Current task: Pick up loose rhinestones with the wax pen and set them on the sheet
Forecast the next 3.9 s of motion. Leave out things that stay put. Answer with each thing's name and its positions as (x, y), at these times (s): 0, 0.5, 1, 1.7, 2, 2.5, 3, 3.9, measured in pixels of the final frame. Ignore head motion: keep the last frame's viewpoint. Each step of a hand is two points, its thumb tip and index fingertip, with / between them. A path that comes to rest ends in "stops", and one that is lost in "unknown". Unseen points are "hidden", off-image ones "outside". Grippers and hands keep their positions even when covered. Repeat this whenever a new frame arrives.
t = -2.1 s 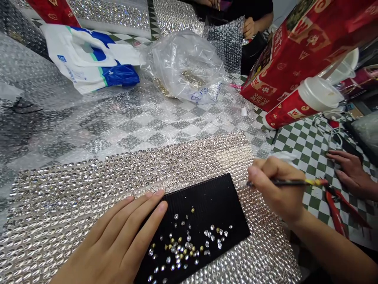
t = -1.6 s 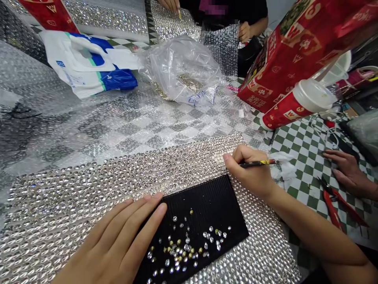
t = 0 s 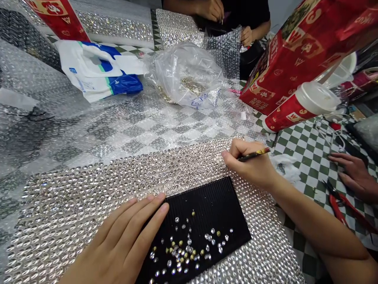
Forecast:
black wax pen with yellow-red end: (248, 156) (303, 191) (269, 238) (250, 163) (282, 171) (260, 238) (261, 158) (290, 207)
left hand: (166, 274)/(169, 208) (169, 280)/(168, 208) (168, 277)/(168, 209) (158, 261)/(168, 212) (158, 262)/(168, 210) (168, 276)/(169, 208) (167, 278)/(168, 210) (169, 276)/(170, 207)
right hand: (222, 153)/(242, 165) (244, 178)/(275, 199) (233, 222)/(269, 241) (227, 155)/(244, 170) (243, 158)/(265, 177) (226, 233)/(261, 242) (233, 152)/(253, 166) (233, 195)/(268, 212)

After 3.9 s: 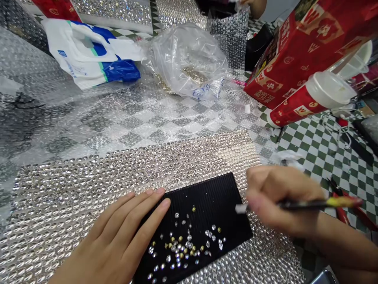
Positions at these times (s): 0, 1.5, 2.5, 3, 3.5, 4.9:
black wax pen with yellow-red end: (299, 205) (298, 171) (252, 146) (286, 180) (249, 226) (258, 144)
left hand: (168, 271)/(169, 203) (168, 275)/(170, 203) (162, 268)/(171, 204) (162, 271)/(171, 205) (160, 272)/(170, 206) (164, 268)/(171, 204)
right hand: (236, 191)/(274, 210) (241, 154)/(267, 178) (226, 141)/(246, 153) (227, 171)/(259, 191) (210, 223)/(248, 232) (232, 140)/(250, 150)

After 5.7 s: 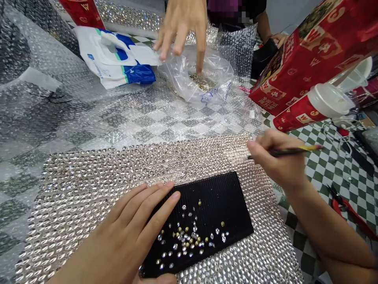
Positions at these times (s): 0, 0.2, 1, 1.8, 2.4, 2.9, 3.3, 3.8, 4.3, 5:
black wax pen with yellow-red end: (282, 152) (289, 228) (265, 253) (287, 170) (251, 146) (294, 186) (257, 238) (258, 145) (261, 143) hidden
left hand: (165, 257)/(178, 196) (167, 257)/(180, 197) (171, 259)/(181, 196) (166, 259)/(180, 198) (168, 258)/(179, 198) (165, 256)/(180, 197) (166, 259)/(180, 199) (167, 258)/(179, 198) (170, 256)/(180, 197) (168, 264)/(177, 198)
right hand: (247, 147)/(271, 163) (238, 206)/(272, 227) (232, 229)/(256, 260) (244, 165)/(269, 182) (227, 145)/(244, 153) (244, 174)/(273, 194) (221, 221)/(246, 246) (234, 138)/(250, 154) (233, 133)/(250, 149) unknown

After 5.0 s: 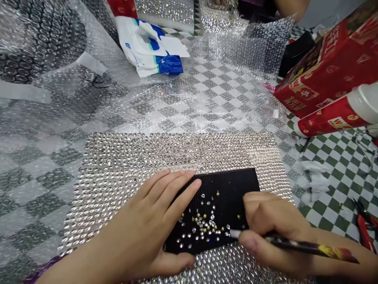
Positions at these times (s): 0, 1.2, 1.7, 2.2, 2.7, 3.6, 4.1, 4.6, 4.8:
black wax pen with yellow-red end: hidden (257, 229) (257, 226) (256, 223) (257, 222) (289, 146) (289, 151) (287, 158) (293, 156)
left hand: (183, 246)/(198, 187) (195, 250)/(200, 185) (195, 250)/(201, 186) (196, 249)/(201, 185) (193, 248)/(200, 187) (174, 227)/(199, 186) (185, 238)/(198, 186) (188, 239)/(200, 185) (190, 243)/(200, 185)

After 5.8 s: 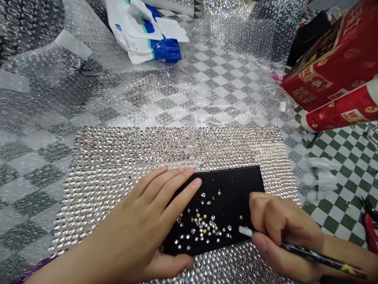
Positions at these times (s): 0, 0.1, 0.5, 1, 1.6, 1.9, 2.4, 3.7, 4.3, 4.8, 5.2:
black wax pen with yellow-red end: (302, 252) (306, 259) (289, 247) (287, 265) (250, 256) (246, 252) (312, 240) (271, 251) (243, 244) (301, 152) (291, 150)
left hand: (183, 244)/(198, 185) (184, 242)/(199, 185) (183, 244)/(198, 184) (186, 243)/(200, 182) (196, 250)/(199, 183) (197, 247)/(199, 182) (195, 248)/(199, 184) (191, 249)/(198, 184) (193, 248)/(199, 183) (186, 238)/(200, 185) (184, 236)/(201, 184)
right hand: (251, 232)/(279, 250) (250, 234)/(280, 261) (244, 232)/(271, 256) (258, 255)/(271, 276) (216, 227)/(233, 261) (216, 224)/(231, 261) (258, 201)/(288, 235) (238, 227)/(270, 263) (212, 225)/(232, 260) (276, 135)/(289, 157) (270, 135)/(283, 155)

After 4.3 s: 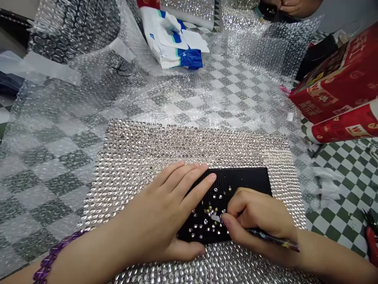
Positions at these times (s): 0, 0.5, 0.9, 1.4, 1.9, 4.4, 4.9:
black wax pen with yellow-red end: (256, 233) (309, 158) (299, 156) (272, 216) (316, 180) (327, 208) (324, 203)
left hand: (203, 240)/(213, 179) (196, 230)/(214, 180) (194, 229)/(214, 180) (194, 236)/(213, 180) (193, 231)/(213, 181) unknown
right hand: (227, 215)/(246, 246) (286, 141)/(297, 162) (280, 141)/(291, 160) (243, 202)/(271, 226) (279, 163)/(303, 186) (290, 185)/(318, 214) (286, 182)/(316, 209)

